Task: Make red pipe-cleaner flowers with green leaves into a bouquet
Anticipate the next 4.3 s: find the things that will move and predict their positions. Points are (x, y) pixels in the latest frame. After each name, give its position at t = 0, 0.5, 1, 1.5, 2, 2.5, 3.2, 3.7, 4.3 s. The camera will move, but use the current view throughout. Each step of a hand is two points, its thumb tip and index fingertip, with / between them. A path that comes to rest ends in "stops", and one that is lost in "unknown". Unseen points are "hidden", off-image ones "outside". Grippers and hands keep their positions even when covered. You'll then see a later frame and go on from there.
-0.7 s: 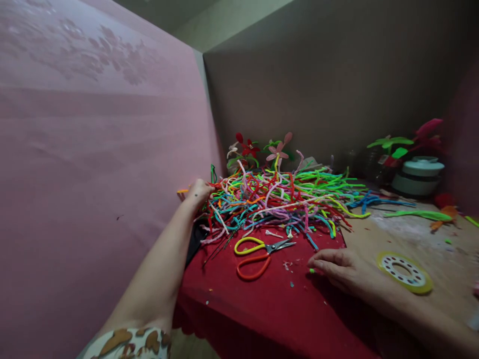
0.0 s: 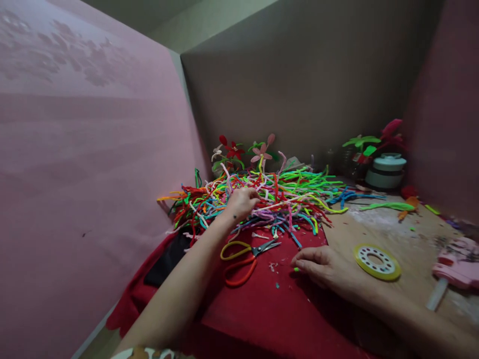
red pipe cleaner: hidden hidden hidden hidden hidden hidden (302, 174) (325, 220) (326, 218)
pale pink pipe cleaner: (268, 207) (268, 177) (279, 175) (283, 177) (280, 171) (274, 200) stops
left hand: (258, 199)/(257, 199) (254, 188)/(251, 189) (264, 190)/(264, 190) (270, 190)/(277, 182) (266, 193)/(278, 186) (282, 185)/(284, 184) (300, 185)/(294, 192) (320, 238)/(316, 240) (312, 240)/(309, 243)
right hand: (292, 263)/(293, 274) (293, 264)/(292, 276) (294, 263)/(291, 275) (294, 264)/(290, 275) (294, 265)/(291, 276) (294, 264)/(292, 276) (317, 227)/(308, 220) (321, 222)/(318, 226) (327, 217)/(325, 222)

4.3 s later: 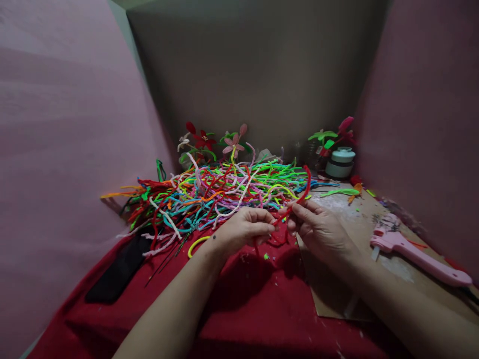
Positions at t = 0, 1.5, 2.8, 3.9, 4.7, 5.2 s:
scissors with yellow and orange handles: (199, 246) (199, 246) (225, 247) (250, 236) (252, 233) (252, 237)
red pipe cleaner: (292, 207) (264, 232) (282, 216) (285, 224) stops
left hand: (279, 230)/(277, 232) (257, 197)/(260, 201) (205, 253)/(210, 254) (238, 243)/(245, 225) (236, 243)/(246, 229) (234, 246)/(245, 233)
right hand: (292, 207)/(291, 211) (272, 237)/(272, 244) (286, 224)/(286, 225) (282, 225)/(280, 227) stops

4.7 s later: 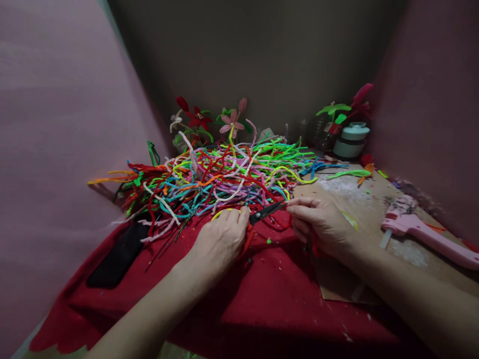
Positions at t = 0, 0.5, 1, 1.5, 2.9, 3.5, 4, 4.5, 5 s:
scissors with yellow and orange handles: (253, 218) (254, 223) (254, 220) (249, 220) (256, 227) (253, 221) (247, 195) (245, 180) (251, 187)
red pipe cleaner: (290, 207) (288, 209) (289, 208) (289, 208) (289, 212) (286, 215) (281, 217) (276, 214) (273, 215)
left hand: (236, 228)/(246, 213) (234, 231)/(246, 217) (235, 229)/(244, 218) (239, 236)/(249, 226) (239, 233)/(247, 225) (239, 234)/(246, 225) (272, 217)/(260, 202) (272, 195)/(258, 185) (275, 202)/(266, 187)
right hand: (286, 208)/(288, 210) (284, 211)/(286, 210) (286, 209)/(291, 210) (286, 209)/(303, 215) (291, 214)/(308, 219) (288, 214)/(300, 217) (282, 215)/(286, 222) (281, 224)/(277, 227) (280, 224)/(279, 226)

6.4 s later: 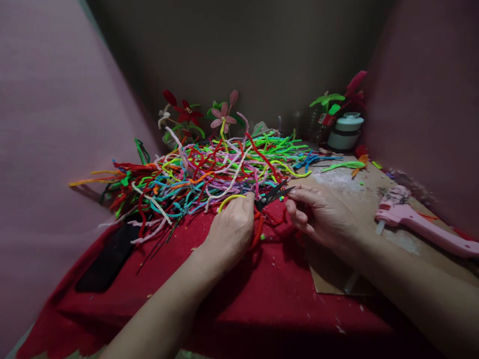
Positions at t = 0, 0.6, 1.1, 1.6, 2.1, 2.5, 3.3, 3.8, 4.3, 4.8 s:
scissors with yellow and orange handles: (259, 205) (261, 206) (263, 208) (263, 209) (266, 211) (265, 211) (257, 197) (244, 191) (263, 207) (263, 208)
red pipe cleaner: (283, 187) (285, 179) (289, 180) (289, 180) (290, 181) (289, 181) (284, 185) (286, 182) stops
left hand: (247, 215)/(252, 195) (248, 216)/(253, 199) (250, 215)/(254, 198) (252, 218)/(256, 200) (255, 222)/(258, 206) (254, 222)/(258, 206) (246, 212)/(250, 196) (238, 209)/(242, 191) (256, 221)/(263, 201) (253, 219)/(258, 199)
right hand: (289, 194)/(295, 200) (286, 194)/(287, 197) (287, 196)/(286, 202) (285, 197)/(285, 200) (283, 197)/(286, 201) (283, 201)/(286, 205) (279, 201)/(282, 203) (285, 196)/(289, 199) (287, 196)/(292, 196) (285, 198)/(285, 200)

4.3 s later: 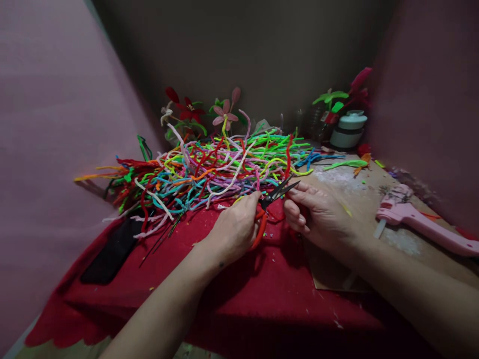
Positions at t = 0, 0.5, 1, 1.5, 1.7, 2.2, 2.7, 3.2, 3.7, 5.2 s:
scissors with yellow and orange handles: (263, 203) (263, 205) (263, 207) (244, 198) (238, 234) (229, 226) stops
red pipe cleaner: (287, 179) (288, 179) (288, 178) (299, 174) (299, 174) (275, 189) (272, 192) (243, 205) (236, 204) (260, 208)
left hand: (256, 217)/(264, 198) (253, 216)/(259, 196) (250, 217)/(259, 200) (239, 213)/(245, 202) (234, 236)/(243, 229) (276, 216)/(277, 197) (275, 198)/(278, 198) (217, 166)/(218, 169) (205, 167)/(203, 167) (246, 181)/(247, 186)
right hand: (288, 192)/(292, 193) (286, 195)/(286, 197) (285, 194)/(284, 197) (298, 177)/(302, 182) (298, 177)/(306, 185) (279, 195)/(283, 204) (277, 195)/(279, 206) (260, 221)/(259, 235) (264, 219)/(263, 233) (269, 216)/(267, 222)

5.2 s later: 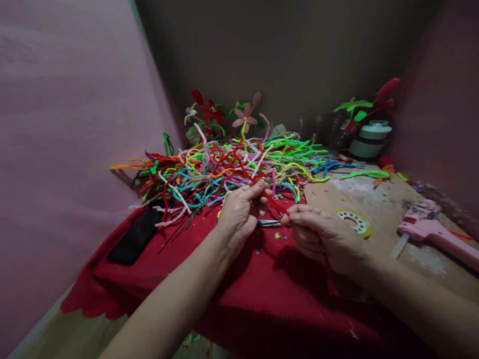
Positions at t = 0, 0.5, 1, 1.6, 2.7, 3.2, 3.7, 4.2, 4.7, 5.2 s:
scissors with yellow and orange handles: (258, 223) (258, 223) (258, 223) (240, 225) (266, 214) (267, 216) (266, 219) (259, 212) (257, 217) (253, 219)
red pipe cleaner: (280, 208) (282, 209) (291, 206) (300, 200) (299, 200) (297, 202) (298, 202) (299, 205) (299, 191) (272, 180)
left hand: (267, 181)/(267, 187) (269, 181)/(268, 188) (263, 196)/(260, 203) (234, 230)/(229, 229) (245, 224)/(253, 217) (248, 227)/(254, 223) (247, 231)/(253, 229) (244, 230)/(248, 222) (254, 220)/(256, 216) (265, 157)/(267, 161)
right hand: (289, 217)/(286, 222) (288, 217)/(290, 221) (294, 210)/(291, 215) (302, 205)/(302, 203) (301, 209)/(299, 205) (299, 210)/(300, 206) (298, 211)/(301, 208) (300, 207)/(296, 200) (301, 202)/(301, 206) (293, 206)/(283, 215)

